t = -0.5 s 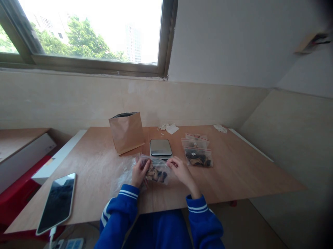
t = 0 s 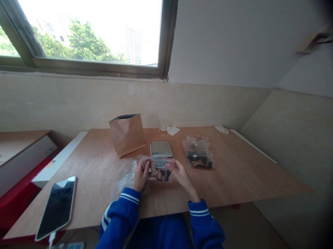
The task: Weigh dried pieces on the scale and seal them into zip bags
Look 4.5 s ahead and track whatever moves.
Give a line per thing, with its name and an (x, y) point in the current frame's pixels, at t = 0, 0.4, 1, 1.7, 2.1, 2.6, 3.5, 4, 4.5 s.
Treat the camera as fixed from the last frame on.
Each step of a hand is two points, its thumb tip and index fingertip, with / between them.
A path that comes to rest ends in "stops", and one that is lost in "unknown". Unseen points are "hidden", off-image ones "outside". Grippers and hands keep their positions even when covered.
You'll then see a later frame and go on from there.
clear zip bag of dried pieces: (159, 170) (161, 170) (163, 173) (165, 172) stops
left hand: (148, 162)/(150, 161) (151, 163)/(154, 157) (151, 161)/(152, 164) (151, 162)/(152, 161) (151, 162)/(150, 163) (150, 161)/(150, 162) (152, 163)/(152, 162) (153, 164)/(152, 165) (154, 165)/(153, 166)
right hand: (169, 163)/(167, 163) (172, 159)/(167, 159) (178, 162)/(174, 168) (179, 163)/(176, 161) stops

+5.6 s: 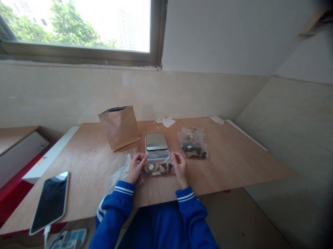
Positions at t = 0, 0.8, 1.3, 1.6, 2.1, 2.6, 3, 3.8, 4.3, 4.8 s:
left hand: (147, 156)/(146, 157) (147, 157)/(146, 157) (148, 158)/(148, 158) (149, 158)/(148, 159) (149, 159)/(149, 160) (149, 160)/(149, 161) stops
right hand: (173, 155)/(172, 154) (173, 155)/(172, 155) (171, 156)/(171, 155) (172, 156)/(171, 155) (170, 156)/(169, 155) (169, 156)/(168, 156) (169, 156)/(168, 155) (167, 157)/(166, 157) (164, 159)/(164, 159) (163, 159)/(164, 159)

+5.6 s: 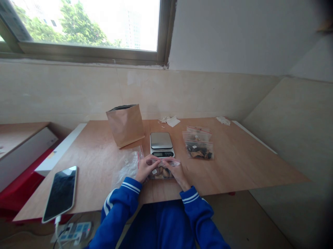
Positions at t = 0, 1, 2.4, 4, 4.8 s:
clear zip bag of dried pieces: (162, 169) (159, 169) (158, 170) (160, 168) (201, 155)
left hand: (160, 160)/(160, 160) (160, 160)/(159, 161) (160, 161)/(158, 163) (139, 151)/(154, 162) (149, 153)/(152, 151)
right hand: (163, 161)/(163, 161) (163, 161)/(163, 160) (163, 162)/(163, 167) (182, 157)/(174, 163) (191, 157)/(195, 150)

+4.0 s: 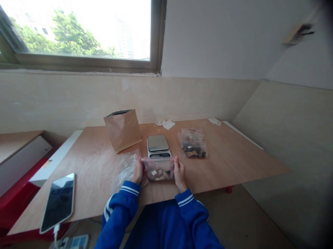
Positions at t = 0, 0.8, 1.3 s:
clear zip bag of dried pieces: (158, 169) (196, 155) (196, 155)
left hand: (137, 154)/(152, 164) (147, 155)/(150, 153) (120, 128)/(122, 132)
right hand: (178, 157)/(172, 164) (187, 157)/(191, 151) (189, 156)/(193, 149)

